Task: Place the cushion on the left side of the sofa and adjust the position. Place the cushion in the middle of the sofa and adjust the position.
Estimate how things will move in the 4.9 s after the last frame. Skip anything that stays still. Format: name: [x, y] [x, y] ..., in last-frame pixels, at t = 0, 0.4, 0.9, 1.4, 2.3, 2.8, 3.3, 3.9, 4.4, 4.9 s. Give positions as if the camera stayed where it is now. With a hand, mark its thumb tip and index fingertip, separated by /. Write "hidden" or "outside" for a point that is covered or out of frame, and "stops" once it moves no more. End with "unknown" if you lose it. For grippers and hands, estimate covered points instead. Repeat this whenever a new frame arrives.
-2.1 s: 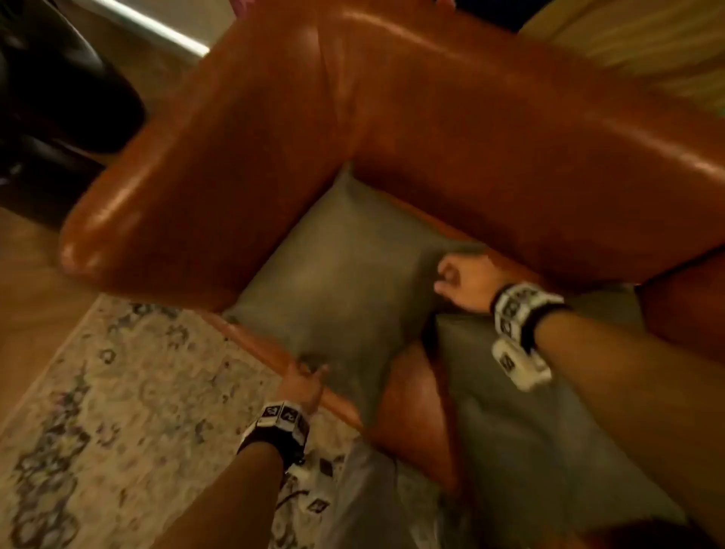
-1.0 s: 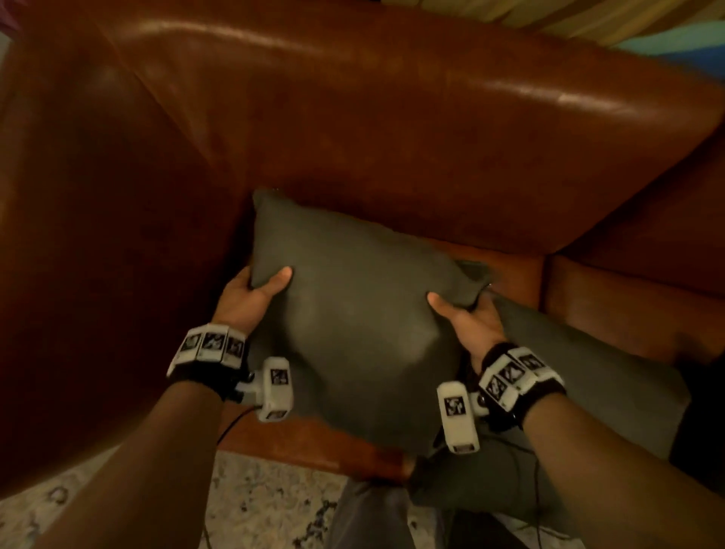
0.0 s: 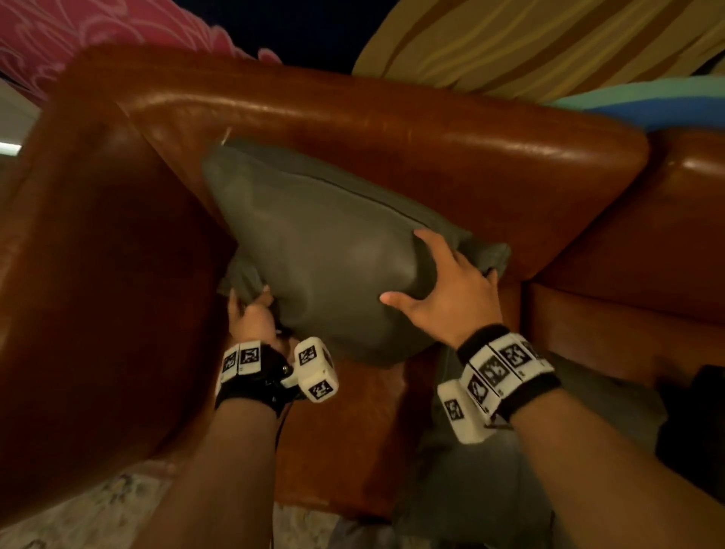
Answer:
grey-green square cushion: [340, 255] [347, 239] [344, 269] [350, 248] [366, 262] [351, 260] stops
grey-green square cushion: [498, 464] [498, 464] [498, 464] [498, 464] [498, 464] [558, 458] [601, 452] [573, 439] [552, 417] [607, 334]
left hand: [272, 292]/[240, 283] [379, 284]/[381, 226] [250, 256]/[274, 273] [269, 247]/[244, 235] [304, 260]/[276, 242] [395, 415]/[366, 414] [553, 395]/[524, 362] [519, 476]/[478, 479] [500, 394]/[448, 403] [605, 347]/[570, 319]
right hand: [383, 291]/[418, 230] [407, 343]/[418, 353] [415, 250]/[456, 213] [433, 266]/[468, 238] [458, 284]/[481, 262] [600, 395]/[609, 367] [669, 488]/[673, 493] [636, 410]/[638, 366] [691, 433]/[698, 432] outside

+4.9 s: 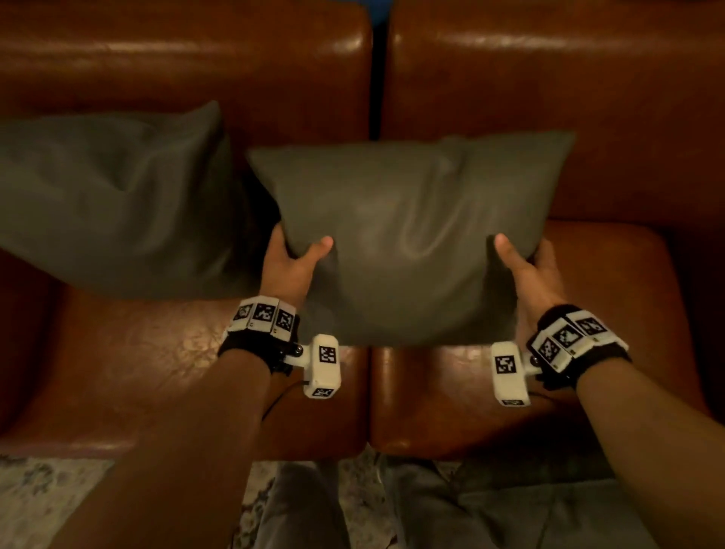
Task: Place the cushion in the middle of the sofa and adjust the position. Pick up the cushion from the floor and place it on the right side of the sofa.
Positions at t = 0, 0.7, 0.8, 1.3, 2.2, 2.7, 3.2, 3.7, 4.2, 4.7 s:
grey-green square cushion: [410, 238] [387, 191] [388, 195] stops
grey-green square cushion: [544, 504] [544, 504] [544, 504] [544, 504] [544, 504] [454, 539] outside outside [493, 390] [503, 365]
left hand: [329, 237]/[306, 217] [302, 206]/[280, 187] [309, 207]/[283, 190] [308, 336]/[304, 328] [470, 519]/[471, 528] [448, 497]/[450, 507] [491, 538]/[493, 545] [526, 469]/[530, 483] [498, 363]/[462, 346] [537, 340]/[507, 311]
right hand: [489, 236]/[515, 232] [464, 197]/[493, 195] [470, 203]/[497, 202] [491, 363]/[485, 353] outside outside outside outside [692, 458]/[672, 435] [645, 418]/[685, 422]

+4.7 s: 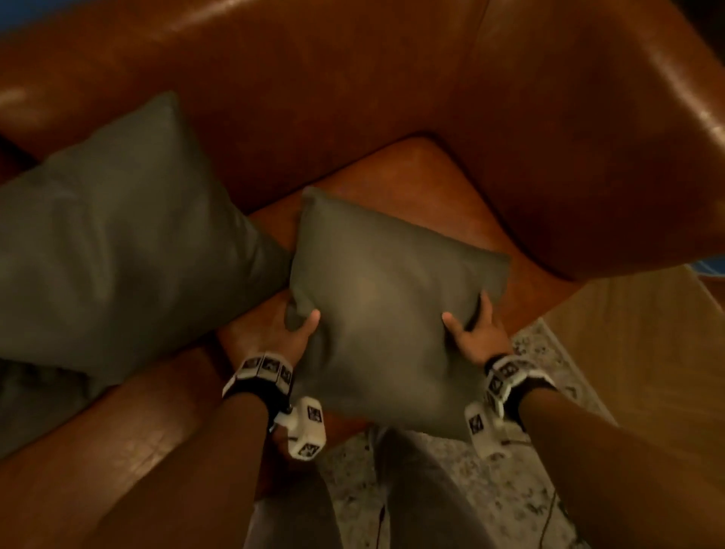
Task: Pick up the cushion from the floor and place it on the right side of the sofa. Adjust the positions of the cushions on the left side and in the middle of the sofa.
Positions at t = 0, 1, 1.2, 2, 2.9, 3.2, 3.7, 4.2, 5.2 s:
grey-green square cushion: [34, 402] [34, 402] [34, 402] [34, 402] [34, 402] [34, 402] outside outside outside
grey-green square cushion: [391, 311] [436, 295] [427, 300] [356, 97] [348, 129] stops
left hand: [317, 304]/[294, 289] [340, 284]/[309, 271] [336, 313]/[314, 321] [291, 179]/[247, 176] [206, 332]/[209, 331] [33, 459]/[39, 452] outside outside outside
right hand: [443, 313]/[484, 292] [438, 384]/[440, 388] [487, 250]/[504, 248] [446, 66]/[471, 65] [354, 274]/[337, 273] [139, 385]/[122, 388] outside outside [88, 392]/[62, 397]

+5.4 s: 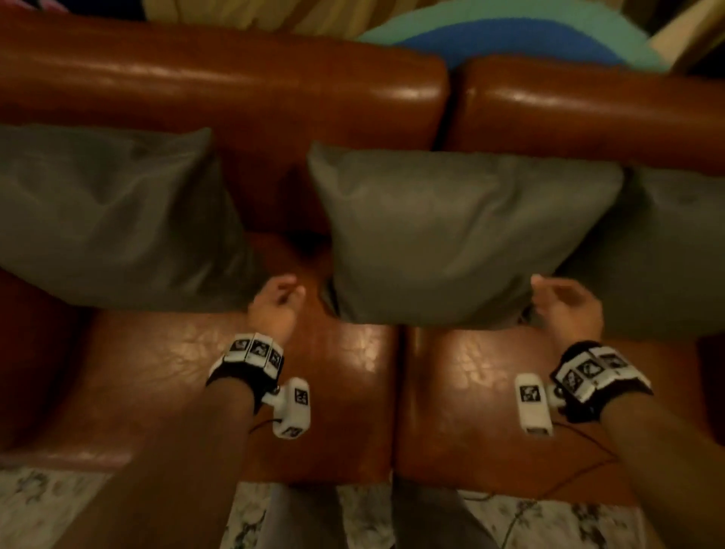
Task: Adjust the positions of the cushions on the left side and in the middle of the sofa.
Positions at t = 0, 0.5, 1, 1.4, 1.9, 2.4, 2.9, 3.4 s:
grey-green square cushion: [453, 235] [425, 224] [419, 230] [417, 230] [410, 235] stops
grey-green square cushion: [663, 255] [663, 255] [663, 255] [663, 255] [663, 255] [663, 255] [699, 255] [683, 251]
left hand: [297, 297]/[301, 291] [340, 191]/[325, 195] [336, 193]/[318, 199] [334, 197]/[311, 200] [340, 324]/[333, 322] [597, 257]/[579, 258] [679, 227]/[644, 245] [628, 251]/[612, 254]
right hand: [526, 277]/[529, 295] [536, 221]/[551, 203] [527, 223]/[543, 216] [526, 226]/[542, 225] [529, 335]/[526, 335] outside outside outside

